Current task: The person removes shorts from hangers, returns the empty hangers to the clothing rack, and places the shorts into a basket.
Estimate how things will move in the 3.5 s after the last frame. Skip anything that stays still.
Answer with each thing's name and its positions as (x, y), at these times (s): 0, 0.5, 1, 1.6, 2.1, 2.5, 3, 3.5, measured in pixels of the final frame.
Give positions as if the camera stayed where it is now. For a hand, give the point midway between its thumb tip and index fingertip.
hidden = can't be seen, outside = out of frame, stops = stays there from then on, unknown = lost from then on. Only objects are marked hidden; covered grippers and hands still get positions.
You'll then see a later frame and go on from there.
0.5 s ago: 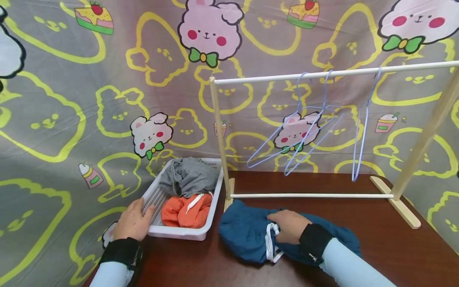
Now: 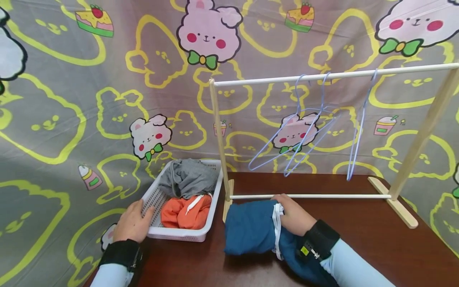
blue shorts with white drawstring: (269, 235) (251, 223) (219, 196) (183, 163) (176, 183) (179, 196) (177, 204) (175, 203)
right hand: (270, 210) (250, 193) (225, 163) (196, 131) (186, 152) (189, 170) (183, 198) (179, 210)

